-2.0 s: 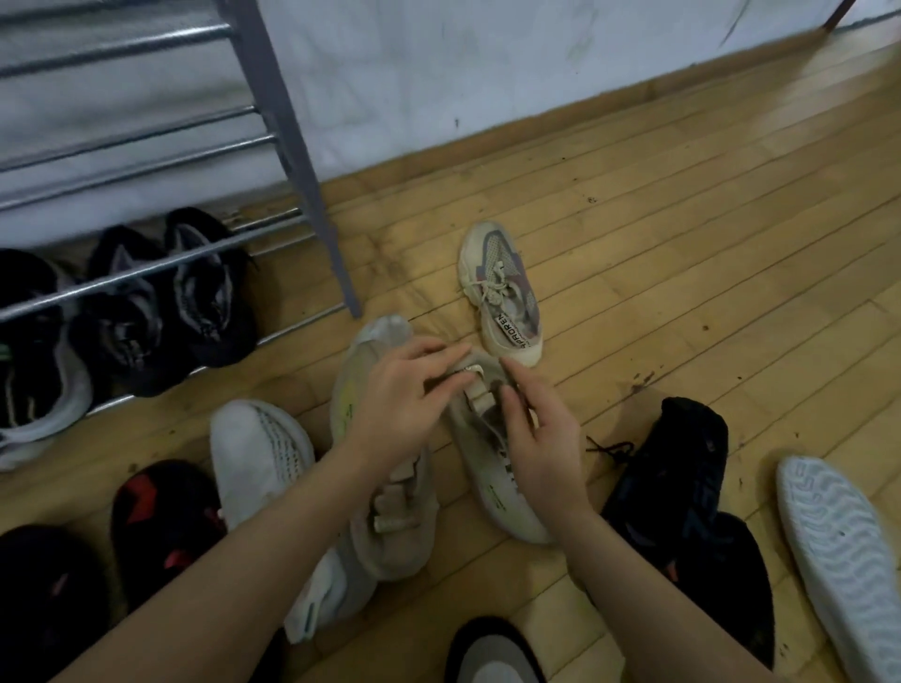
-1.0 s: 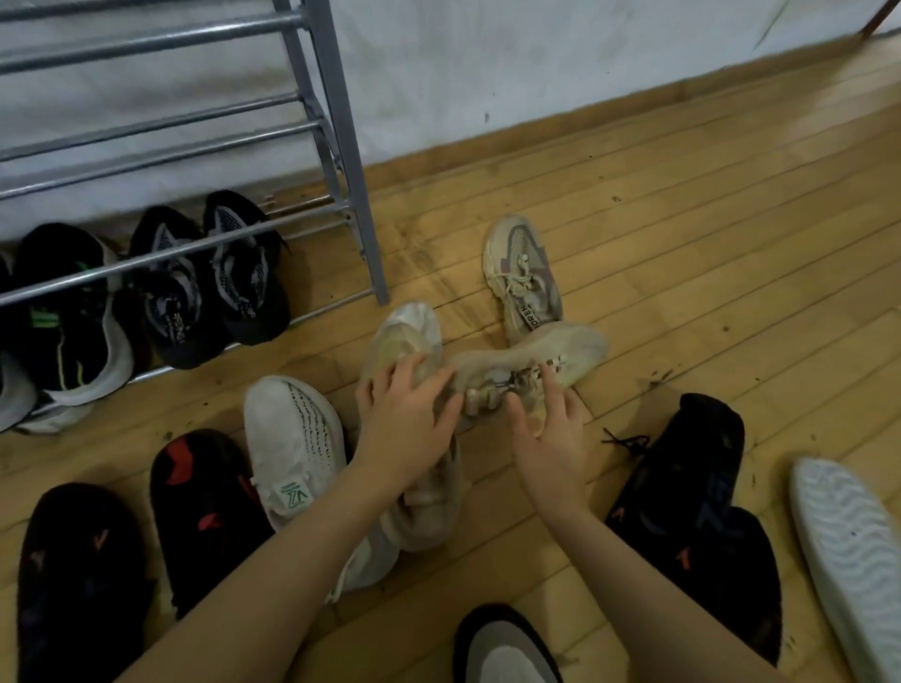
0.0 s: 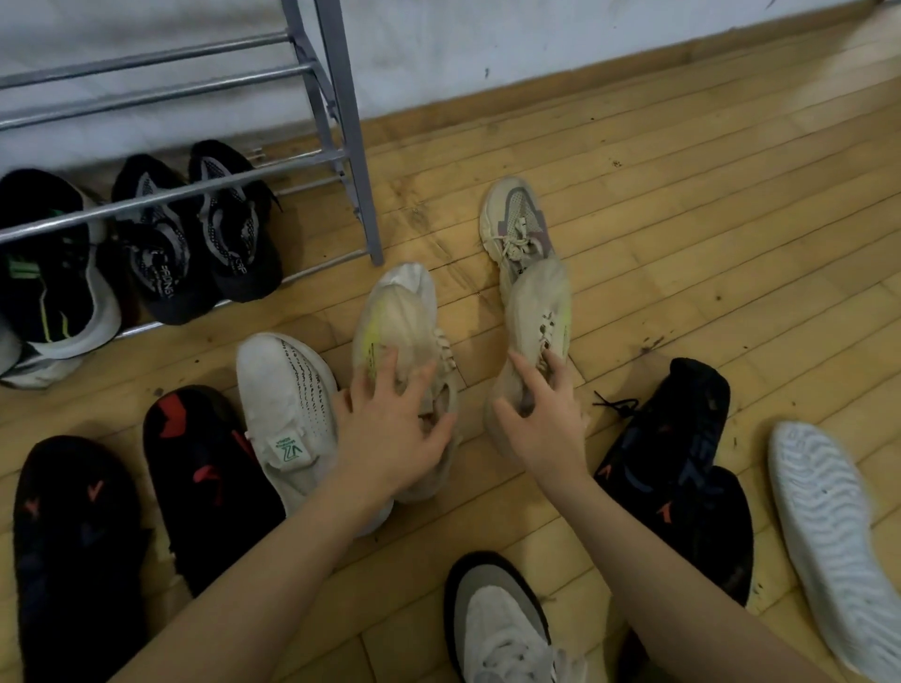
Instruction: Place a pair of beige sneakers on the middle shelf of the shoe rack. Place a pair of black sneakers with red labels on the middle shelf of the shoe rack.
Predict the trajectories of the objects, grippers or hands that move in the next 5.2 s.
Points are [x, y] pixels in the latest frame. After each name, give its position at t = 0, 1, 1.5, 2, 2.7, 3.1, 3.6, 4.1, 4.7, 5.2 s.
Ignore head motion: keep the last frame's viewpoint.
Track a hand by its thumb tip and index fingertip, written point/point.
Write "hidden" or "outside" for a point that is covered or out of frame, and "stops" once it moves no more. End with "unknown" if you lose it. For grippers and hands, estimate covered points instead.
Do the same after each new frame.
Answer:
beige sneaker with lime marks: [403, 387] [339, 320] outside outside outside outside outside outside outside outside
beige sneaker with lime marks: [534, 352] [504, 267] [238, 176] outside outside outside outside outside outside outside
left hand: [458, 406]/[435, 348] [395, 381]/[386, 324] [34, 372]/[32, 255] outside outside outside outside outside outside [164, 295]/[159, 247]
right hand: [495, 393]/[510, 345] [461, 382]/[464, 315] [166, 358]/[132, 225] outside outside outside outside outside outside [255, 253]/[256, 219]

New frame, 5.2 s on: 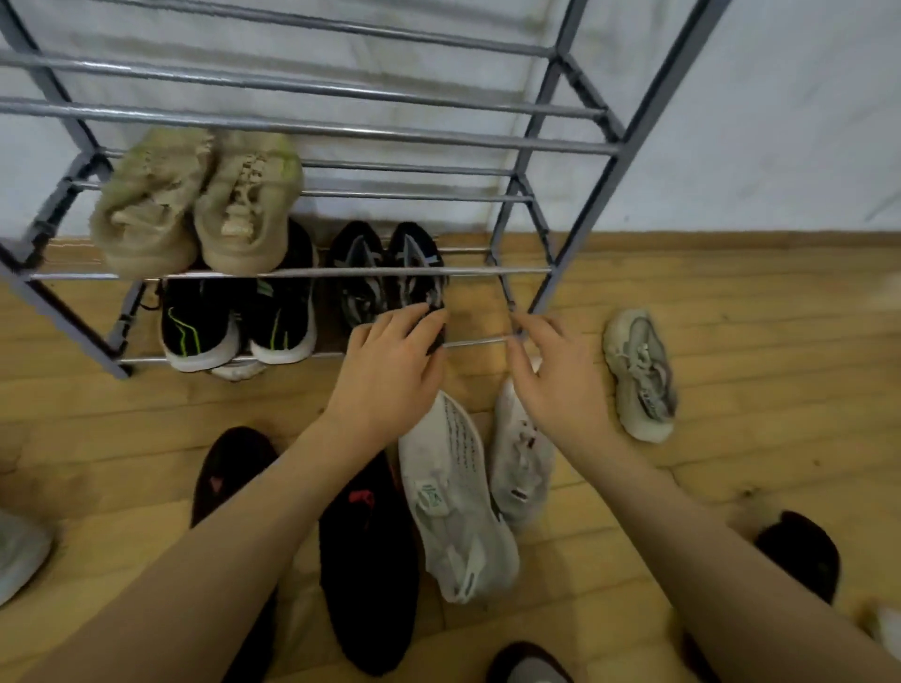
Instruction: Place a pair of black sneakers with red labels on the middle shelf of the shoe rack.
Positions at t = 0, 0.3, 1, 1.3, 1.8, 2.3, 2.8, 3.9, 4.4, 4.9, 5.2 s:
black sneaker with red labels: hidden outside outside outside outside outside outside outside outside [732, 533] [560, 540]
black sneaker with orange labels: [781, 570] [781, 570] [781, 570] [791, 610] [772, 586] [648, 470] [549, 461] [588, 467] stops
left hand: [440, 350]/[441, 314] [647, 403]/[640, 382] [787, 555]/[790, 518] [844, 552]/[838, 524] [806, 500]/[812, 480] [659, 425]/[656, 385] [535, 463]/[501, 425] [810, 666]/[825, 639] [801, 596]/[817, 561] [679, 442]/[681, 389] [511, 436]/[522, 373]
right hand: [510, 336]/[508, 309] [697, 422]/[700, 397] [815, 586]/[841, 573] [812, 585]/[844, 573] [810, 549]/[829, 519] [684, 425]/[676, 396] [553, 452]/[541, 419] outside [849, 626]/[853, 591] [709, 448]/[718, 404] [562, 436]/[564, 391]

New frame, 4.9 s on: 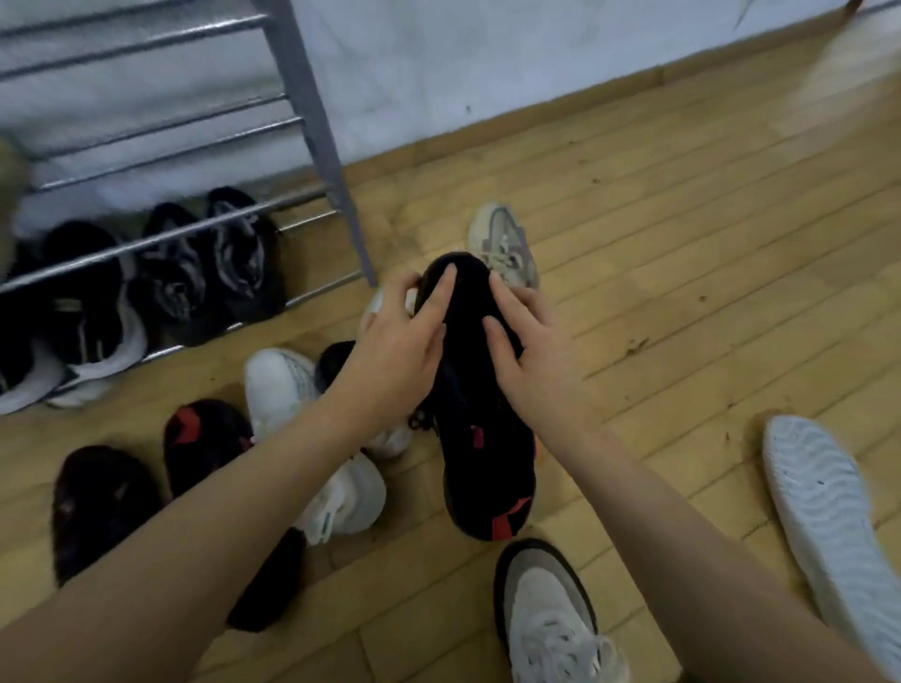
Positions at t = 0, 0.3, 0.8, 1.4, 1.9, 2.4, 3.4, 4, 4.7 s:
black sneaker with red labels: [214, 472] [214, 472] [214, 472] [214, 472] [214, 472] [190, 506] [71, 436] [182, 446] [178, 462]
black sneaker with red labels: [476, 397] [294, 459] [255, 440] [290, 455] [308, 467] stops
left hand: [446, 323]/[449, 268] [262, 373]/[253, 304] [202, 372]/[185, 316] [218, 385]/[223, 346] [167, 443]/[148, 408] [147, 429]/[151, 400] [101, 349]/[94, 319] [200, 457]/[179, 414] [177, 488]/[124, 463]
right hand: [488, 319]/[493, 271] [313, 356]/[315, 309] [237, 350]/[235, 313] [251, 358]/[258, 339] [191, 402]/[186, 378] [180, 403]/[180, 385] [135, 353]/[152, 311] [231, 396]/[245, 356] [184, 435]/[170, 409]

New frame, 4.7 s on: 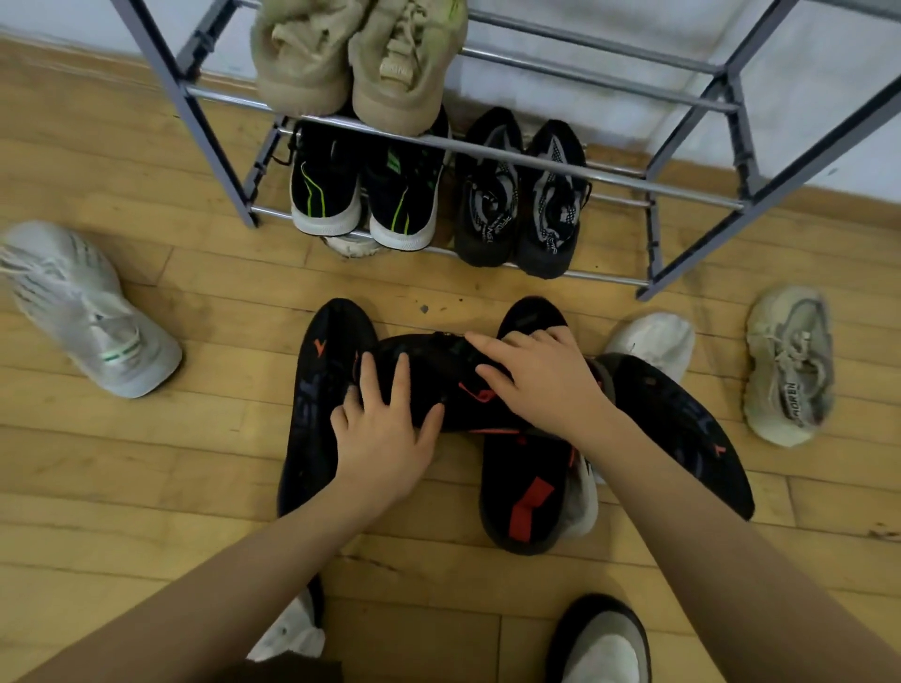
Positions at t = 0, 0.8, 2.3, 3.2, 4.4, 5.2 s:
black sneaker with red labels: [458, 383] [498, 364] [393, 387] [375, 375] [501, 226] [520, 62]
black sneaker with red labels: [527, 451] [527, 451] [532, 407] [540, 388] [676, 260] [625, 90]
left hand: [439, 401]/[401, 347] [495, 386]/[461, 342] [451, 510]/[444, 418] [395, 461]/[407, 414] [536, 366]/[543, 285] [555, 159]/[569, 85]
right hand: [477, 363]/[465, 326] [549, 379]/[542, 342] [471, 529]/[490, 437] [491, 499]/[500, 442] [612, 378]/[633, 304] [578, 151]/[592, 95]

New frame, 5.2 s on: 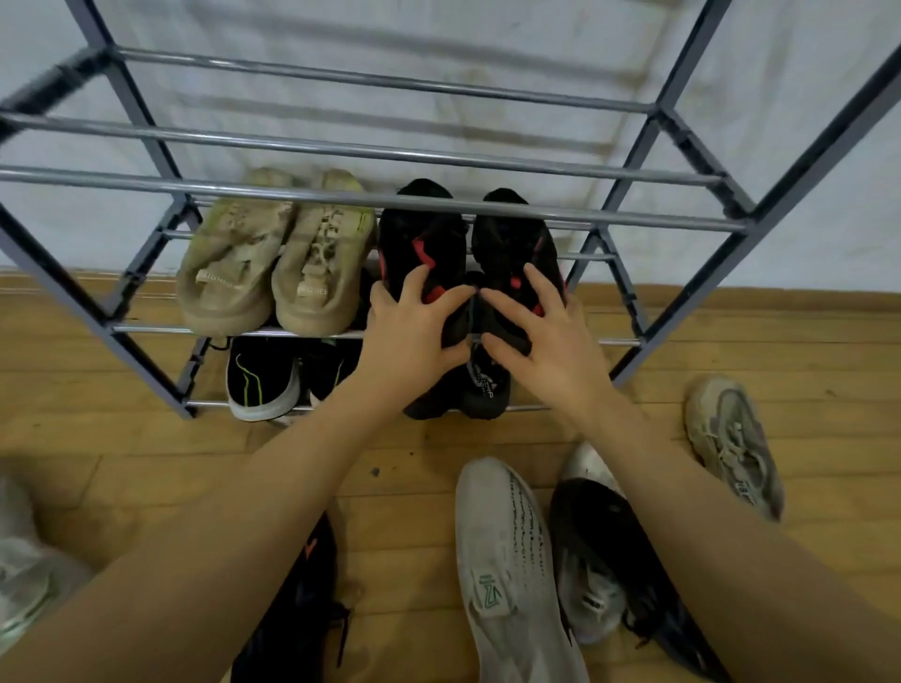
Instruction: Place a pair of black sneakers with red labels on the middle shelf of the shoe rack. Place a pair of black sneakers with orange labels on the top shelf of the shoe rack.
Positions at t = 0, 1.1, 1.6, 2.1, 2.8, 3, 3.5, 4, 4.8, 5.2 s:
black sneaker with orange labels: [626, 570] [626, 570] [626, 570] [648, 570] [635, 558] [621, 529] [367, 500] [172, 564] [176, 575] [189, 538]
black sneaker with orange labels: [293, 620] [293, 620] [293, 620] [293, 620] [293, 620] [293, 620] [293, 620] [293, 620] [282, 617] [321, 559]
left hand: [467, 337]/[465, 278] [448, 337]/[445, 300] [526, 452]/[520, 409] [661, 575]/[655, 517] [623, 580]/[621, 512] [612, 563]/[607, 491] [320, 590]/[301, 510] [151, 650]/[84, 591] outside/[148, 660] [186, 652]/[174, 593]
right hand: [483, 333]/[486, 284] [487, 329]/[489, 287] [613, 455]/[601, 421] [656, 589]/[666, 528] [682, 606]/[681, 541] [677, 572]/[665, 513] [391, 539]/[380, 498] [219, 607]/[221, 548] outside/[213, 653] [275, 651]/[274, 579]

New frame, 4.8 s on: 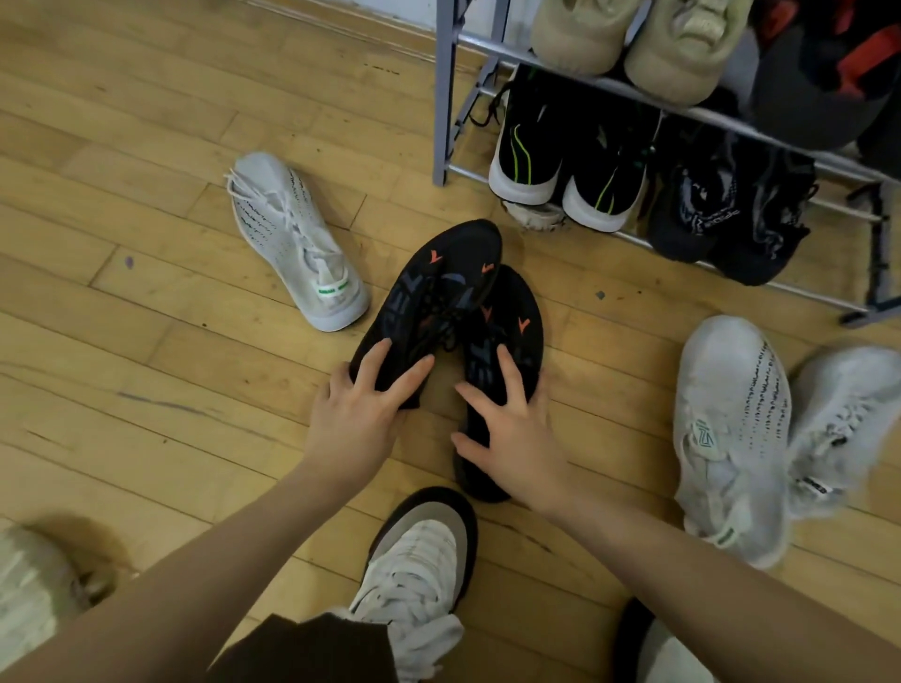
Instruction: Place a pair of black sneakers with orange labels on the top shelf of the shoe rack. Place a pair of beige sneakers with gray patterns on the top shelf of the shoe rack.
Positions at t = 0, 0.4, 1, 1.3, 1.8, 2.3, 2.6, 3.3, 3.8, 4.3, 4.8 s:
black sneaker with orange labels: [425, 310] [446, 282] [452, 288] [452, 283] [403, 173] hidden hidden outside outside outside hidden
black sneaker with orange labels: [498, 377] [539, 347] [542, 343] [551, 333] [584, 182] hidden hidden outside outside outside hidden
left hand: [399, 414]/[419, 356] [448, 363]/[446, 315] [460, 391]/[478, 325] [458, 369]/[470, 319] [452, 305]/[444, 229] unknown
right hand: [451, 432]/[456, 376] [505, 396]/[510, 343] [501, 436]/[501, 377] [518, 421]/[518, 371] [536, 333]/[533, 252] unknown

